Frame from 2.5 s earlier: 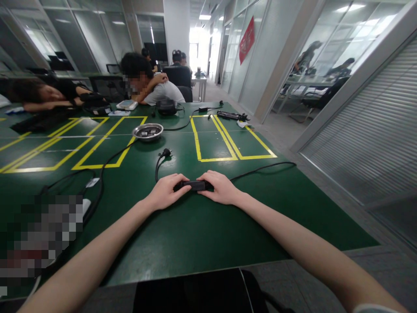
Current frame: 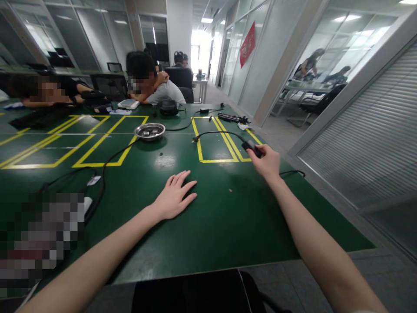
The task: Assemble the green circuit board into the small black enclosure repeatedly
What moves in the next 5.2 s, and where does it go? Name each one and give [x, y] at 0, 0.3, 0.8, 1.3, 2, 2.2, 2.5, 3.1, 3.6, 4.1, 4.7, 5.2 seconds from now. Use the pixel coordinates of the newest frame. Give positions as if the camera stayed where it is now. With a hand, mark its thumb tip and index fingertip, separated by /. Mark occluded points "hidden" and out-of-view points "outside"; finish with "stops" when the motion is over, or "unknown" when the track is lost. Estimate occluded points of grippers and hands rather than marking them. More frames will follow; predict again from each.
green circuit board with black power cord: [253, 150] [268, 151] [267, 147] [252, 158] [255, 157] [254, 158] [258, 156] [260, 156] [256, 158] [261, 157] [262, 157] [208, 185]
black enclosure base half: [253, 152] [266, 152] [266, 149] [252, 160] [255, 158] [254, 159] [257, 158] [257, 158] [254, 161] [256, 160] [254, 157] [208, 190]
black enclosure cover half: [254, 149] [268, 150] [268, 146] [252, 156] [256, 155] [255, 156] [258, 154] [259, 154] [260, 153] [261, 153] [260, 154] [206, 179]
right hand: [247, 151]/[252, 150] [264, 151]/[270, 152] [262, 150]/[268, 147] [246, 162]/[250, 156] [252, 160]/[255, 154] [251, 160]/[253, 155] [254, 159]/[258, 154] [255, 157]/[259, 152] [261, 153]/[263, 152] [255, 157]/[260, 155] [255, 159]/[261, 156] [208, 192]/[207, 184]

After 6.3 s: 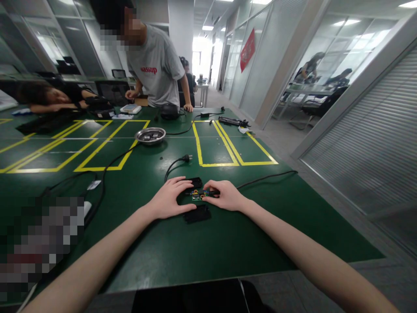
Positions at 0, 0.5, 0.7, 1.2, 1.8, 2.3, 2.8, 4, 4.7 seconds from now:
green circuit board with black power cord: [199, 195] [194, 194] [192, 194] [194, 192] [195, 213] [195, 206] [196, 196] stops
black enclosure base half: [197, 215] [197, 215] [197, 215] [197, 215] [197, 215] [197, 215] [196, 196] [196, 199] [197, 201]
left hand: [194, 208]/[194, 188] [183, 196]/[182, 197] [182, 197]/[180, 198] [184, 194]/[172, 201] [184, 211]/[175, 213] [186, 207]/[173, 210] [182, 198]/[180, 200] [187, 204]/[188, 181] [187, 204]/[190, 190]
right hand: [203, 199]/[205, 194] [199, 198]/[199, 192] [200, 195]/[202, 192] [213, 184]/[230, 192] [211, 195]/[231, 194] [211, 199]/[216, 202] [206, 195]/[206, 198] [203, 188]/[198, 186] [203, 195]/[201, 193]

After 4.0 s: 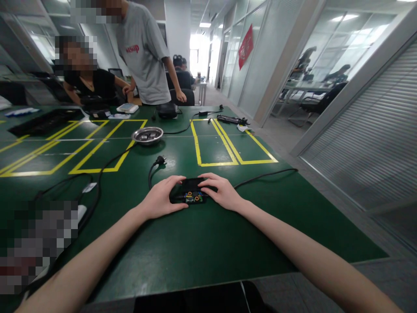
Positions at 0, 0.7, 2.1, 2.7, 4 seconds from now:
black enclosure cover half: [191, 184] [192, 191] [192, 195] [192, 194] [194, 191]
left hand: [186, 205]/[187, 181] [186, 205]/[189, 191] [190, 203]/[190, 192] [192, 201]/[191, 190] [191, 198]/[188, 193]
right hand: [202, 188]/[196, 187] [202, 195]/[200, 193] [198, 202]/[191, 192] [199, 198]/[190, 190] [195, 200]/[196, 191]

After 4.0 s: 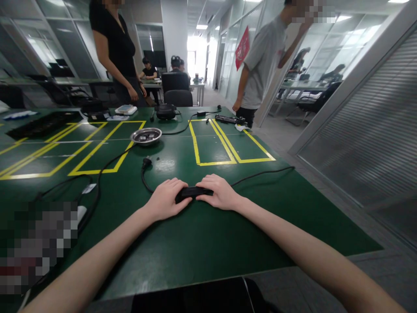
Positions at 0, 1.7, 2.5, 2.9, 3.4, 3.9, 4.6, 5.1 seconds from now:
green circuit board with black power cord: [194, 192] hidden [265, 152] [265, 156] [261, 159] [265, 158] [265, 158] [200, 194]
black enclosure base half: [194, 196] hidden [264, 154] [264, 158] [258, 161] [259, 160] [254, 160] [184, 204]
black enclosure cover half: [194, 190] hidden [266, 150] [266, 154] [266, 154] [267, 155] [265, 155] [194, 189]
left hand: [191, 198]/[188, 192] [187, 193]/[192, 182] [187, 194]/[192, 185] [187, 194]/[192, 191] [188, 196]/[192, 195] [188, 196]/[192, 195] [189, 197]/[192, 197] [195, 209]/[196, 193]

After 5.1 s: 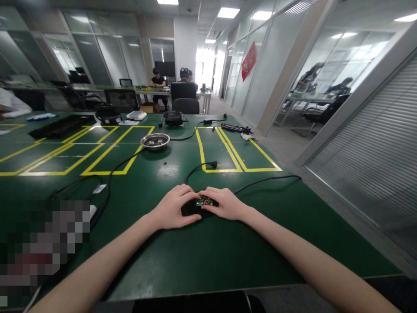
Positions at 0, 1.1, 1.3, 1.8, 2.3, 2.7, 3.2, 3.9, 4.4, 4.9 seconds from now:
green circuit board with black power cord: [204, 201] [209, 194] [206, 197] [194, 198] [195, 195] [193, 195] [193, 194] [194, 192] [196, 195] [198, 202]
black enclosure base half: [192, 209] [201, 210] stops
black enclosure cover half: [199, 195] [195, 185] stops
left hand: [199, 216]/[201, 199] [190, 207]/[193, 192] [190, 207]/[193, 190] [190, 205]/[192, 192] [183, 195]/[185, 186] [183, 197]/[185, 196] [183, 195]/[185, 195] [184, 194]/[186, 195] [186, 197]/[183, 197] [189, 206]/[186, 205]
right hand: [202, 206]/[197, 195] [208, 201]/[206, 191] [210, 201]/[203, 195] [201, 199]/[195, 198] [202, 203]/[194, 195] [202, 204]/[195, 192] [200, 201]/[196, 188] [204, 192]/[198, 184] [209, 189]/[221, 199] [209, 197]/[220, 201]

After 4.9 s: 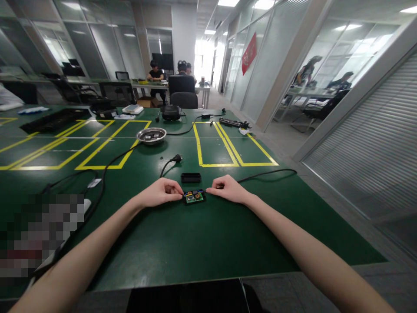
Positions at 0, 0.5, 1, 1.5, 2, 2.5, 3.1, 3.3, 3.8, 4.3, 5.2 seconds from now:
black enclosure cover half: [191, 177] [191, 177] [191, 177] [191, 177] [194, 183] [193, 187] [192, 187] [192, 191] [193, 191] [194, 188] [193, 193]
left hand: [185, 200]/[182, 199] [184, 194]/[182, 198] [186, 201]/[182, 199] [189, 201]/[185, 186] [189, 201]/[190, 176] [189, 201]/[189, 187] [189, 201]/[189, 187] [189, 201]/[189, 189] [189, 201]/[189, 189] [191, 196]/[191, 187] [195, 201]/[184, 196]
right hand: [205, 191]/[216, 195] [205, 190]/[203, 191] [206, 193]/[200, 194] [204, 191]/[198, 181] [204, 187]/[196, 175] [202, 190]/[198, 187] [202, 190]/[198, 188] [200, 195]/[197, 191] [200, 198]/[195, 193] [198, 195]/[192, 186] [195, 202]/[190, 187]

